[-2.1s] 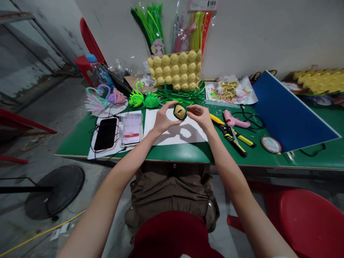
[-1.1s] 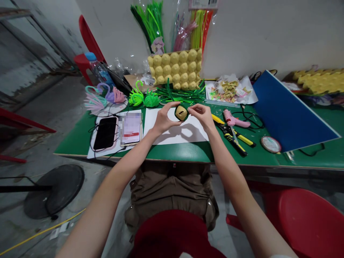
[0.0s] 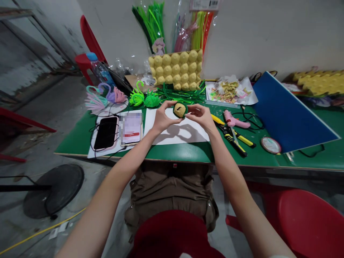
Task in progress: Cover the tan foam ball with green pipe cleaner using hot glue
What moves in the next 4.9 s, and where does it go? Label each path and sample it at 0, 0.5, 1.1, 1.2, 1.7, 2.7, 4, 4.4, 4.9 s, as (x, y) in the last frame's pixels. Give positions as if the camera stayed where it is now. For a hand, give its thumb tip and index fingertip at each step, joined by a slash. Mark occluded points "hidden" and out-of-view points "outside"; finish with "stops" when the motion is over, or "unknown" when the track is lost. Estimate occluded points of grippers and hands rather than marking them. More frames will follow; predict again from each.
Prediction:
left hand: (183, 119)/(176, 104) (183, 118)/(176, 104) (184, 121)/(178, 104) (183, 122)/(178, 105) (183, 122)/(178, 105) (181, 121)/(179, 106) (181, 119)/(185, 106) (181, 111)/(177, 108) (180, 113)/(180, 113)
right hand: (184, 116)/(186, 110) (183, 115)/(185, 107) (184, 115)/(185, 107) (185, 114)/(185, 107) (187, 113)/(185, 109) (184, 119)/(183, 109) (180, 119)/(185, 109) (177, 123)/(181, 111) (179, 120)/(180, 111)

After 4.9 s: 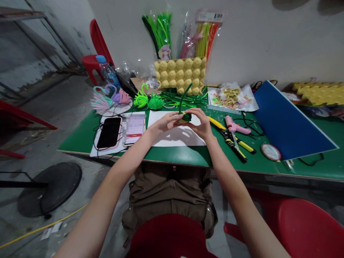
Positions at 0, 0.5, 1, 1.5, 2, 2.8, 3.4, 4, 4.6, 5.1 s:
tan foam ball wrapped with green pipe cleaner: (186, 118) (182, 115) (182, 115) (182, 115) (182, 115) (183, 114) (181, 112) (182, 112) (180, 112) (184, 114)
left hand: (184, 116)/(183, 116) (188, 121)/(181, 110) (187, 121)/(180, 111) (187, 122)/(182, 112) (187, 122)/(182, 111) (185, 115)/(179, 115) (186, 118)/(179, 110) (188, 120)/(180, 108) (186, 118)/(179, 108) (187, 123)/(183, 107)
right hand: (182, 123)/(183, 114) (187, 116)/(187, 116) (189, 115)/(189, 116) (190, 114)/(190, 115) (190, 113)/(192, 118) (186, 116)/(187, 119) (188, 114)/(188, 115) (192, 113)/(192, 113) (188, 121)/(187, 122) (241, 130)/(235, 123)

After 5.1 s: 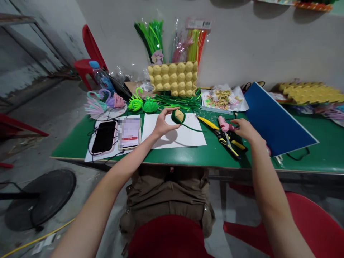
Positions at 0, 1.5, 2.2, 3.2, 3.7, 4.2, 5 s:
pink hot glue gun: (225, 126) (208, 118) (206, 122) (206, 120) (207, 120) stops
left hand: (182, 125)/(177, 109) (181, 123)/(174, 109) (180, 123)/(175, 109) (181, 123)/(176, 109) (181, 124)/(177, 109) (182, 126)/(178, 111) (183, 131)/(182, 115)
right hand: (234, 130)/(228, 123) (205, 123)/(199, 122) (202, 127)/(200, 128) (201, 125)/(199, 126) (202, 124)/(196, 119) stops

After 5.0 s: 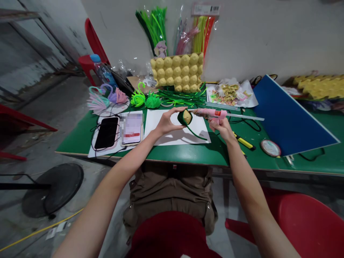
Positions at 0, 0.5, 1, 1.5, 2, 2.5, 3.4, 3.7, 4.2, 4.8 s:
tan foam ball wrapped with green pipe cleaner: (185, 118) (185, 119) (181, 113) (176, 111) (177, 111) (178, 111) (178, 110) (179, 111) (180, 112) (181, 113)
pink hot glue gun: (214, 115) (213, 115) (214, 114) (232, 117) (229, 123) stops
left hand: (187, 128)/(185, 111) (187, 130)/(186, 113) (184, 123)/(181, 107) (182, 117)/(174, 106) (182, 117)/(174, 106) (182, 116)/(176, 109) (184, 118)/(175, 107) (184, 118)/(177, 107) (184, 121)/(178, 107) (186, 124)/(180, 107)
right hand: (207, 121)/(201, 116) (206, 121)/(201, 117) (209, 120)/(203, 114) (228, 124)/(230, 116) (236, 123)/(233, 118) (183, 117)/(185, 111) (185, 112)/(186, 113) (185, 113)/(186, 114) (185, 113)/(187, 113) (187, 111)/(190, 112)

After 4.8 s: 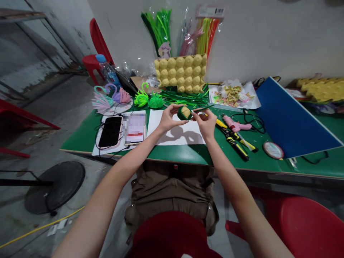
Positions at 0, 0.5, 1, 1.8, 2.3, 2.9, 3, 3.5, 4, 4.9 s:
tan foam ball wrapped with green pipe cleaner: (184, 113) (186, 116) (188, 118) (188, 122) (189, 125) (189, 127) (190, 128) (188, 121) (187, 117) (188, 116)
left hand: (189, 124)/(183, 107) (189, 127)/(186, 109) (187, 131)/(188, 111) (186, 134)/(192, 115) (185, 137)/(193, 117) (187, 139)/(195, 119) (188, 140)/(196, 120) (189, 133)/(191, 113) (190, 125)/(188, 110) (185, 111)/(183, 112)
right hand: (191, 111)/(194, 113) (192, 110)/(197, 113) (194, 112)/(197, 114) (193, 114)/(194, 116) (192, 117)/(194, 116) (190, 117)/(192, 116) (190, 117)/(192, 116) (194, 109)/(191, 115) (178, 122)/(187, 111) (186, 122)/(188, 110)

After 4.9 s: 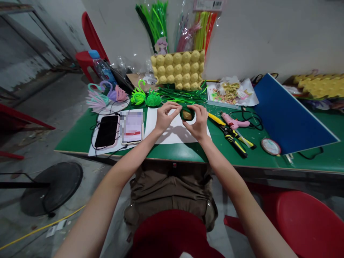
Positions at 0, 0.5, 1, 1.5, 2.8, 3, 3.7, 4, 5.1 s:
tan foam ball wrapped with green pipe cleaner: (187, 114) (187, 115) (185, 118) (182, 108) (186, 125) (186, 127) (185, 114) (183, 112) (177, 108)
left hand: (183, 109)/(181, 110) (181, 114)/(183, 109) (180, 117)/(190, 113) (182, 114)/(182, 102) (185, 128)/(190, 117) (184, 125)/(188, 116) (183, 120)/(187, 112) (180, 113)/(183, 109) (173, 101)/(181, 111)
right hand: (184, 120)/(186, 108) (183, 123)/(184, 107) (181, 126)/(184, 108) (189, 114)/(191, 108) (189, 120)/(186, 115) (187, 131)/(183, 116) (179, 118)/(187, 108) (179, 122)/(188, 107) (232, 144)/(235, 140)

